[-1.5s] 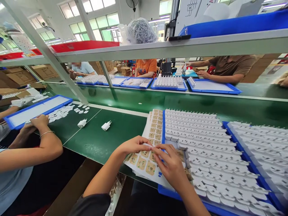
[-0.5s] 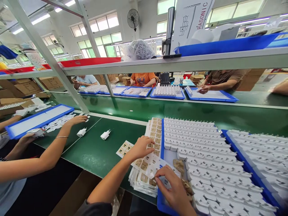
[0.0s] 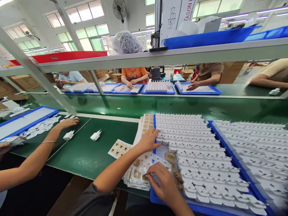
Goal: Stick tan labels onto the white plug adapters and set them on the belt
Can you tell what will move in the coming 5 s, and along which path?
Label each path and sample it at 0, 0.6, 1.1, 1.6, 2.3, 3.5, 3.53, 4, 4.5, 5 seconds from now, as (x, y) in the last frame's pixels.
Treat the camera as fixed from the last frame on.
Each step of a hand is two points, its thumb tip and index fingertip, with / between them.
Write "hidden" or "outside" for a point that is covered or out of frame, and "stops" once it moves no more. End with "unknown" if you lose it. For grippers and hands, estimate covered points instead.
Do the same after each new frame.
white plug adapter: (159, 140) (155, 142) (148, 160) (147, 165) (148, 168) (147, 166) (147, 166) (147, 166) (146, 169) (147, 169)
tan label: (146, 177) (146, 176) (146, 178) (146, 190) (152, 168) (150, 166) (150, 166) (152, 164) (152, 168) (151, 170)
left hand: (160, 145)/(160, 132) (156, 148)/(154, 141) (145, 166)/(146, 156) (148, 174)/(147, 158) (151, 177)/(151, 160) (151, 176)/(150, 159) (151, 175)/(150, 158) (152, 174)/(150, 159) (153, 174)/(150, 161) (155, 177)/(151, 163)
right hand: (150, 174)/(148, 177) (152, 174)/(149, 176) (151, 175)/(150, 177) (150, 181)/(151, 183) (157, 163)/(157, 163) (153, 162)/(154, 162) (153, 162)/(154, 162) (151, 165)/(151, 157) (150, 165)/(149, 163) (154, 161)/(153, 160)

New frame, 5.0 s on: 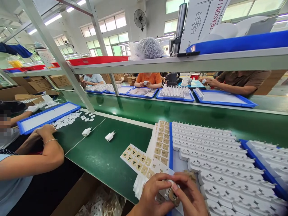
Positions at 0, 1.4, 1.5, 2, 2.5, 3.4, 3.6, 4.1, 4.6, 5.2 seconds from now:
sheet of tan labels: (148, 164) (148, 164) (148, 164) (148, 164) (148, 164) (148, 164) (148, 164) (148, 164) (157, 172) (150, 168)
white plug adapter: (167, 191) (166, 188) (168, 189) (171, 192) (174, 196) (176, 199) (175, 195) (175, 193) (150, 159) (115, 139)
tan label: (172, 193) (169, 188) (171, 189) (172, 190) (174, 193) (175, 194) (174, 190) (175, 191) (178, 181) hidden
left hand: (177, 204)/(173, 185) (173, 194)/(169, 178) (174, 195)/(170, 178) (175, 194)/(175, 181) (176, 196)/(177, 183) (179, 199)/(179, 185) (178, 199)/(177, 179) (176, 206)/(177, 179) (150, 163)/(148, 152) (114, 141)/(116, 135)
right hand: (175, 183)/(173, 180) (177, 188)/(171, 181) (178, 186)/(171, 181) (175, 184)/(175, 183) (176, 186)/(175, 186) (180, 186)/(177, 188) (181, 185)/(175, 183) (178, 183)/(176, 182) (186, 182)/(184, 181) (171, 178)/(167, 170)

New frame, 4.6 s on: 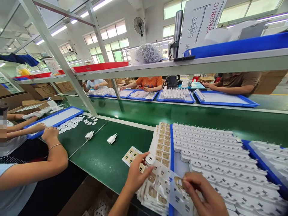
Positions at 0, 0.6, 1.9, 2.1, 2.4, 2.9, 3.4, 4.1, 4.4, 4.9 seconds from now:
sheet of tan labels: (158, 174) (151, 170) (155, 171) (149, 177) (148, 181) (156, 179) (157, 173) stops
white plug adapter: (150, 160) (117, 142) (105, 136) stops
white plug adapter: hidden hidden hidden hidden hidden hidden (179, 157) (185, 155) (169, 166) (169, 179)
tan label: hidden hidden hidden hidden hidden hidden (163, 198) (170, 196) (178, 194) (173, 200)
left hand: (150, 165)/(149, 153) (116, 144)/(118, 138) (150, 172)/(151, 166) (150, 174)/(146, 167) (153, 170)/(150, 164) (153, 168)/(151, 164) (183, 164)/(183, 158) (185, 157)/(181, 150) (165, 161)/(166, 154) (171, 189)/(170, 171)
right hand: (186, 183)/(184, 182) (172, 180)/(168, 172) (174, 176)/(167, 169) (171, 177)/(163, 171) (158, 185)/(153, 178) (167, 188)/(164, 190) (168, 194)/(167, 198) (176, 190)/(173, 193) (184, 189)/(182, 189) (179, 191)/(177, 192)

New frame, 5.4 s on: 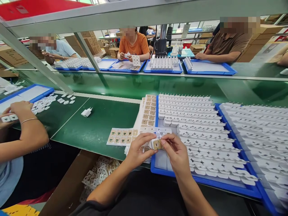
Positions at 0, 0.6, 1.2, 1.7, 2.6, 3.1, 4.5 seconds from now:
white plug adapter: (154, 143) (154, 144) (156, 144) (153, 144) (152, 147) (151, 147) (88, 114)
left hand: (156, 151)/(157, 136) (157, 150)/(157, 136) (156, 149)/(158, 136) (155, 149)/(154, 138) (156, 149)/(155, 143) (156, 150)/(153, 143) (93, 115)/(88, 112)
right hand: (162, 140)/(161, 140) (162, 140)/(161, 140) (159, 140)/(160, 140) (154, 144)/(154, 138) (157, 143)/(155, 141) (158, 144)/(154, 141) (161, 136)/(158, 131)

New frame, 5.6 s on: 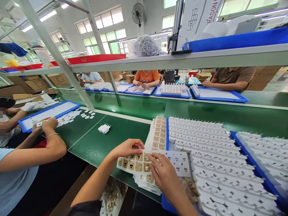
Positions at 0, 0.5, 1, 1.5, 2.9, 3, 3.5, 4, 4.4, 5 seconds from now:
sheet of tan labels: (151, 163) (149, 165) (151, 166) (152, 167) (150, 156) stops
white plug adapter: hidden hidden hidden hidden (165, 147) (159, 153) (159, 160) (158, 161) (159, 160) (160, 166)
tan label: hidden hidden hidden hidden (158, 173) (157, 175) (159, 178) (160, 179) (161, 174) (164, 170)
left hand: (144, 153)/(143, 150) (147, 157)/(148, 152) (148, 156)/(149, 151) (148, 157)/(150, 152) (167, 149)/(163, 143) (159, 150)/(156, 147) (161, 168)/(159, 157) (160, 168)/(157, 156) (158, 166)/(160, 155) (161, 175)/(163, 157)
right hand: (153, 164)/(147, 157) (151, 161)/(145, 154) (153, 160)/(149, 153) (155, 161)/(151, 163) (163, 172)/(161, 174) (163, 172)/(161, 175) (164, 174)/(164, 176) (164, 170)/(165, 172) (166, 166)/(166, 168) (168, 165)/(169, 166)

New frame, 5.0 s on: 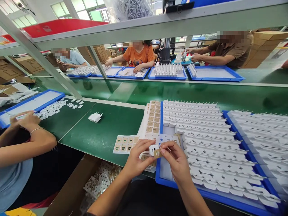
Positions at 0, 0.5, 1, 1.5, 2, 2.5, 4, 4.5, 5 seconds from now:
white plug adapter: (153, 150) (154, 151) (154, 152) (154, 151) (154, 149) (157, 152) (145, 144) (107, 116) (104, 119)
tan label: (157, 153) (156, 152) (156, 151) (155, 151) (154, 149) (159, 152) (163, 162) hidden hidden
left hand: (155, 157)/(156, 141) (157, 157)/(158, 143) (157, 157)/(158, 143) (155, 155)/(158, 142) (154, 153)/(154, 142) (155, 153)/(157, 145) (148, 147)/(146, 138) (109, 119)/(104, 116) (129, 129)/(129, 126)
right hand: (162, 148)/(162, 149) (162, 148)/(162, 148) (161, 148)/(161, 148) (158, 147)/(159, 147) (155, 150)/(156, 144) (154, 152)/(157, 146) (167, 157)/(166, 160) (165, 153)/(159, 150) (156, 148)/(147, 144)

